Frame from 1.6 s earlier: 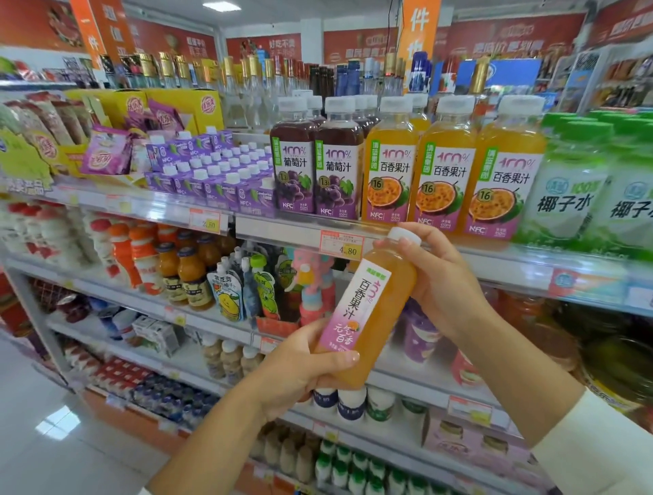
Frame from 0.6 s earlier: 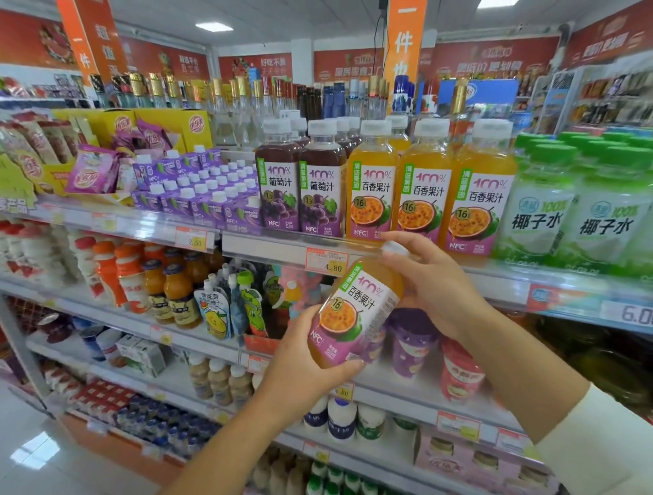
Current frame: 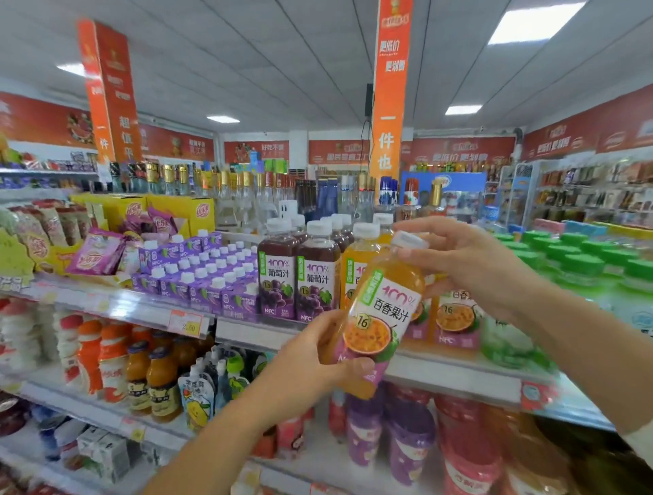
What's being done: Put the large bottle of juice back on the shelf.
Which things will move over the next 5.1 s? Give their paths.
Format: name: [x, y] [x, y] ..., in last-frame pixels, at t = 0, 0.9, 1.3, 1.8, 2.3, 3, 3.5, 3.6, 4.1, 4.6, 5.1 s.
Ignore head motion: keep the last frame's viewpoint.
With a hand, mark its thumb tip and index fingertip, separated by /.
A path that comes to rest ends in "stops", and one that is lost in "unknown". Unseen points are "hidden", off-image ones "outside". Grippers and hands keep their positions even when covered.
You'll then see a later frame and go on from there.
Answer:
passion fruit juice bottle: [380, 316] [384, 198] [377, 237] [386, 238] [386, 238] hidden hidden hidden hidden hidden hidden
passion fruit juice bottle: hidden hidden hidden [388, 231] [405, 146] [369, 326] [339, 430] [332, 425] [344, 443] [368, 431] [377, 411]
left hand: [378, 362]/[356, 310] [376, 228]/[376, 218] [374, 229]/[374, 216] [373, 229]/[377, 215] [378, 232]/[375, 206] [371, 379]/[360, 339] [355, 493]/[357, 452] [365, 486]/[325, 424] outside/[343, 470] [367, 484]/[353, 438] [396, 478]/[352, 414]
right hand: [401, 253]/[390, 229] [380, 166]/[376, 151] [367, 228]/[355, 221] [382, 229]/[360, 217] [418, 119]/[414, 97] [382, 248]/[388, 242] [352, 343]/[346, 331] [349, 346]/[341, 333] [381, 361]/[368, 343] [400, 365]/[399, 347] [396, 349]/[397, 338]

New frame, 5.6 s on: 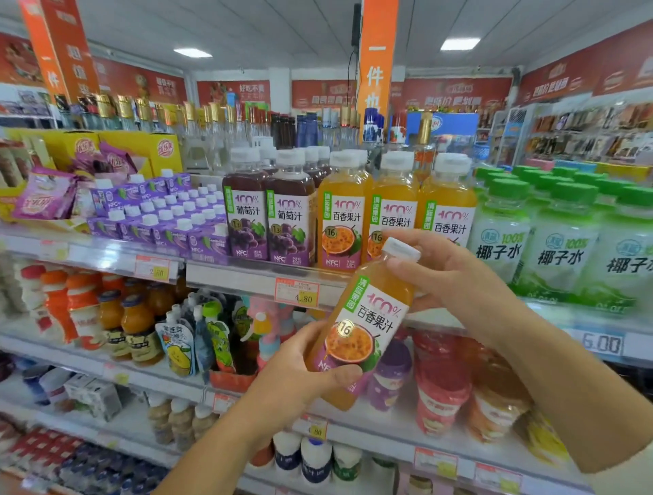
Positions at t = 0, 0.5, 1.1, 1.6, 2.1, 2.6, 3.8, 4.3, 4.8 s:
passion fruit juice bottle: [365, 325] [416, 118] [382, 90] [363, 172] hidden hidden hidden hidden hidden
passion fruit juice bottle: [392, 207] [392, 207] [392, 207] [392, 207] [392, 207] [399, 182] [361, 355] [373, 339] [353, 346]
left hand: [364, 370]/[346, 327] [343, 154]/[330, 129] [361, 147]/[362, 140] [360, 151]/[364, 140] [360, 151]/[362, 139] [335, 184]/[335, 155] [360, 405]/[354, 364] [356, 366]/[389, 367] [373, 397]/[337, 342]
right hand: [389, 259]/[379, 235] [465, 26]/outside [395, 25]/[396, 3] [356, 159]/[343, 146] [378, 123]/[374, 131] [388, 127]/[391, 92] [369, 274]/[368, 265] [397, 263]/[387, 248] [365, 277]/[376, 270]

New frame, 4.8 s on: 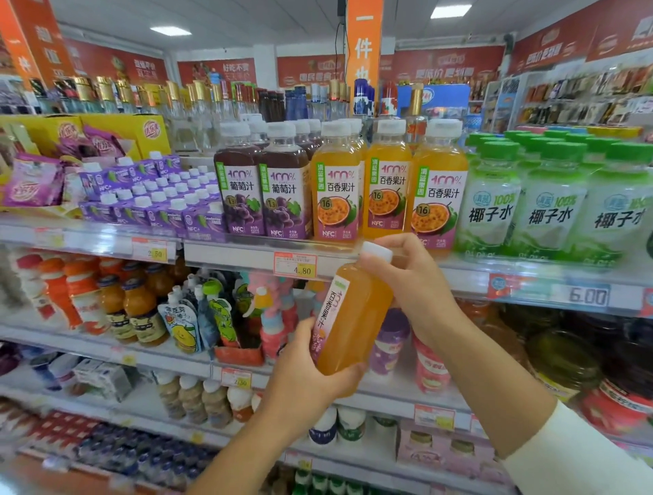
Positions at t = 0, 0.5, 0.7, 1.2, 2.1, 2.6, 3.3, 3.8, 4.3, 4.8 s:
passion fruit juice bottle: [352, 316] [357, 331] [363, 336] [357, 333] [374, 295] [384, 158] [378, 178] [383, 187] stops
passion fruit juice bottle: [388, 181] [388, 181] [388, 181] [388, 181] [388, 181] hidden hidden hidden [398, 144] outside
left hand: [372, 361]/[337, 313] [353, 381]/[344, 344] [364, 390]/[351, 349] [361, 394]/[346, 337] [381, 354]/[356, 292] [336, 140]/[333, 95] [327, 144]/[331, 115] [382, 136]/[383, 105] [385, 155]/[387, 116] [395, 148]/[386, 90]
right hand: [361, 249]/[371, 242] [376, 259]/[379, 252] [380, 262]/[386, 258] [386, 266]/[379, 251] [393, 237]/[394, 214] [375, 98]/[367, 67] [370, 129]/[364, 109] [396, 99]/[377, 96] [397, 130]/[375, 116] outside

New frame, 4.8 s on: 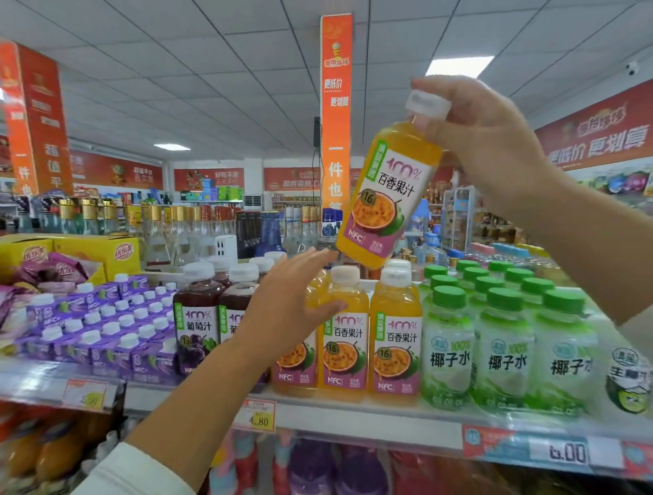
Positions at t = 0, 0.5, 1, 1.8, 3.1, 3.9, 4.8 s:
passion fruit juice bottle: [391, 184] [344, 377] outside outside outside [345, 479] [390, 185]
left hand: [350, 299]/[340, 246] outside/[334, 407] outside outside outside outside/[324, 455] [347, 289]/[348, 256]
right hand: [416, 119]/[409, 88] [365, 301]/[352, 278] [323, 404]/[316, 388] [340, 426]/[331, 395] [348, 470]/[335, 427] [361, 400]/[350, 369] [412, 124]/[408, 107]

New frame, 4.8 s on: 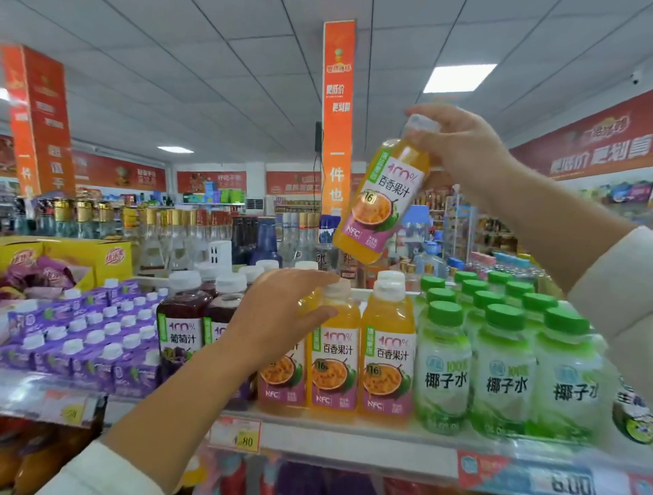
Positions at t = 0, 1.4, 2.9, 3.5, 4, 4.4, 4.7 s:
passion fruit juice bottle: [388, 357] [390, 348] outside outside outside outside outside
left hand: [337, 303]/[339, 268] [345, 327]/[331, 267] outside outside outside outside outside
right hand: [407, 132]/[403, 114] [376, 298]/[372, 269] outside/[330, 475] outside outside outside/[383, 483] [388, 494]/[397, 488]

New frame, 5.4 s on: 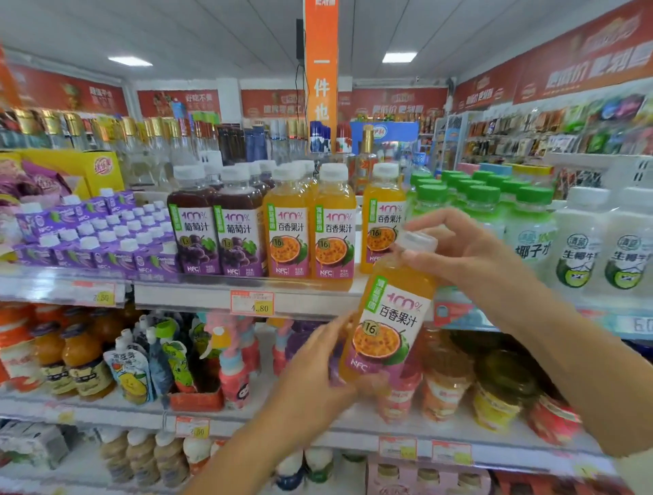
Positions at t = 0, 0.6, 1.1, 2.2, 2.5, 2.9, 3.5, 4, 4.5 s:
passion fruit juice bottle: [390, 314] [381, 215] [380, 228] [379, 223] stops
passion fruit juice bottle: [384, 217] hidden hidden [465, 95] [463, 193] [385, 348] [358, 431] [351, 440] [363, 448]
left hand: [395, 373]/[369, 308] [345, 204]/[338, 149] [357, 205]/[344, 151] [430, 189]/[397, 134] [487, 272]/[444, 208] [411, 435]/[377, 376] outside/[350, 451] outside/[318, 447] outside/[346, 466]
right hand: [406, 258]/[403, 236] [373, 169]/[366, 146] [370, 183]/[361, 169] [504, 23]/outside [500, 104]/[500, 85] [397, 279]/[394, 265] [359, 363]/[364, 343] [360, 378]/[363, 363] [389, 372]/[388, 360]

